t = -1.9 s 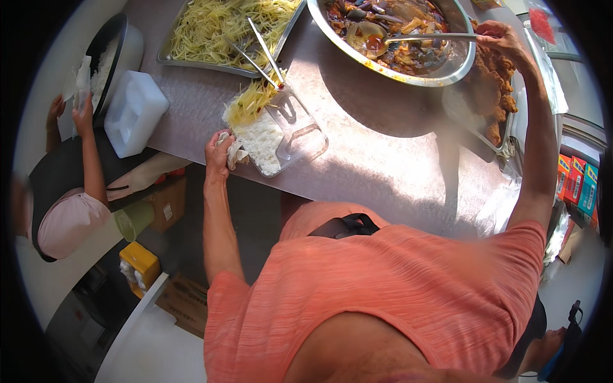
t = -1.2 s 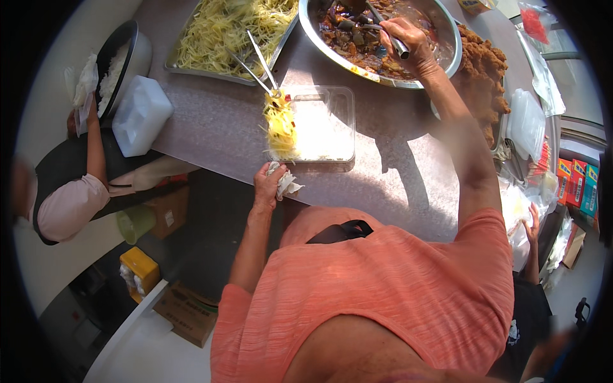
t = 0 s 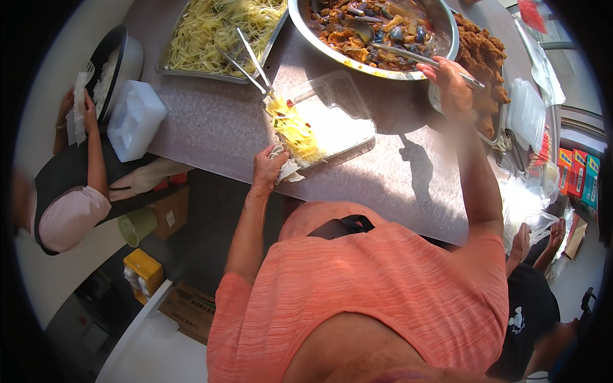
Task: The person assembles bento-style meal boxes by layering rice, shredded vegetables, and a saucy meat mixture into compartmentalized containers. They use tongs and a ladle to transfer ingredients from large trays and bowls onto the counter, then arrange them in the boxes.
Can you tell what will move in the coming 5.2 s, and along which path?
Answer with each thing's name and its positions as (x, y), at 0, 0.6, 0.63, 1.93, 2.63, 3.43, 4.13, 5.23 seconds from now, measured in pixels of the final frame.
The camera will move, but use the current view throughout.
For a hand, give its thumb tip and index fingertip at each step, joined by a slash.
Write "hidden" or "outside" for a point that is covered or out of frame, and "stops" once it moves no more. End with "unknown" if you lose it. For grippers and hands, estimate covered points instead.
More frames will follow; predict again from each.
clear meal box with rice and shredded potato: (320, 120) (322, 117) (322, 118) (304, 131) (303, 131) (305, 129) (405, 145) (411, 150)
metal ladle: (407, 55) (421, 55) (421, 55) (345, 133) (343, 129) (406, 94) (370, 31) (370, 31)
crumpled white tissue: (286, 168) (281, 145) (281, 145) (267, 165) (267, 166) (267, 165) (354, 137) (348, 147)
fried chicken piece: hidden hidden hidden hidden hidden (491, 137) (484, 122) (418, 128)
scoop of saucy meat and eggplant: hidden hidden hidden (322, 96) (437, 147) stops
left hand: (286, 151)/(287, 147) (281, 131)/(281, 125) (281, 131)/(282, 124) (267, 152)/(267, 143) (267, 153)/(267, 145) (265, 153)/(258, 139) (360, 132)/(362, 121) (353, 136)/(350, 129)
right hand: (442, 60)/(433, 57) (459, 67)/(449, 61) (460, 69)/(450, 63) (361, 173)/(361, 161) (364, 161)/(362, 153) (431, 117)/(424, 107) (483, 126)/(488, 124) (426, 130)/(426, 119)

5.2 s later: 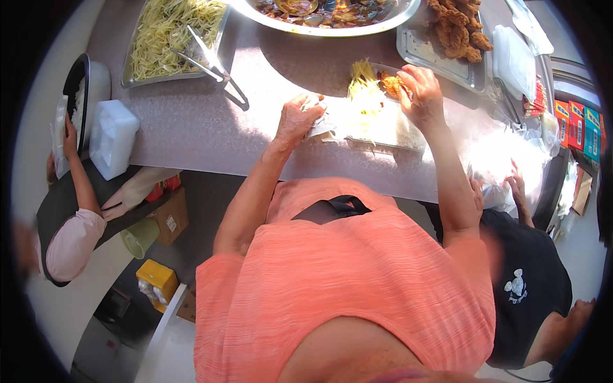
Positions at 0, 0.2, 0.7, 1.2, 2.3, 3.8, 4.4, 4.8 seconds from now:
metal tongs: (205, 57) (205, 57) (205, 57) (205, 57) (202, 52) outside (173, 29) outside
crumpled white tissue: (320, 120) (302, 130) (258, 150) (211, 164) (184, 158) (169, 141) stops
left hand: (322, 107)/(320, 100) (294, 111)/(301, 108) (261, 147)/(264, 136) (210, 157)/(213, 150) (179, 142)/(182, 144) (170, 129)/(171, 135) stops
right hand: (401, 87)/(399, 76) (349, 117)/(345, 98) (267, 148)/(258, 142) (215, 158)/(218, 153) (222, 83)/(220, 57) outside (195, 23)/(198, 22) outside

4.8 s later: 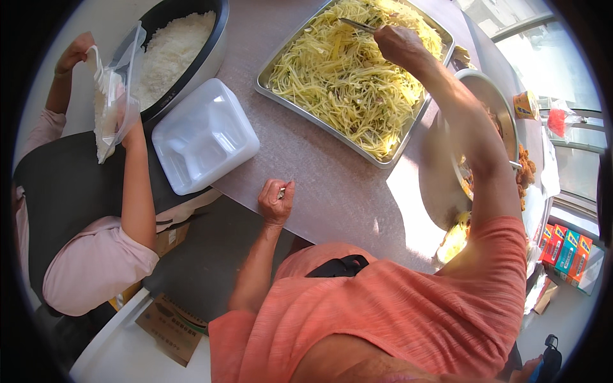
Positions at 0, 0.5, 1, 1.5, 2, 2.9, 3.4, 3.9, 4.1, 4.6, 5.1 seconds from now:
metal tongs: (362, 27) (378, 91) (403, 57) (387, 99) (396, 78) (359, 80) (350, 35) (395, 125) (396, 118) (409, 86) (371, 109)
right hand: (384, 44)/(384, 46) (412, 103)/(411, 97) (424, 82)/(425, 82) (408, 116)/(414, 113) (416, 99)/(417, 98) (379, 99)/(380, 98) (373, 51)/(374, 54) (427, 130)/(426, 122) (419, 125)/(422, 123) (417, 104)/(419, 105) (388, 130)/(393, 124)

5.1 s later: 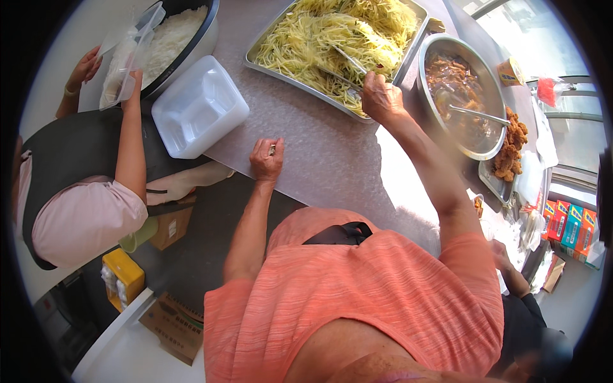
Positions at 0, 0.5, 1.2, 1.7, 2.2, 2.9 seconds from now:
metal tongs: (348, 70) (363, 81) (347, 78) (356, 79) (356, 80) (346, 135)
crumpled white tissue: (272, 149) (272, 149) (250, 202) (272, 193) (276, 179) (273, 183)
clear meal box with rice: (130, 57) (130, 57) (130, 57) (313, 161) (303, 142) (299, 147)
left hand: (280, 140)/(275, 145) (280, 139)/(274, 144) (246, 181)/(248, 179) (273, 178)/(271, 179) (271, 163)/(269, 164) (268, 168)/(265, 168)
right hand: (369, 91)/(372, 86) (376, 99)/(381, 100) (365, 98)/(373, 92) (373, 102)/(371, 108) (376, 111)/(373, 102) (370, 160)/(374, 147)

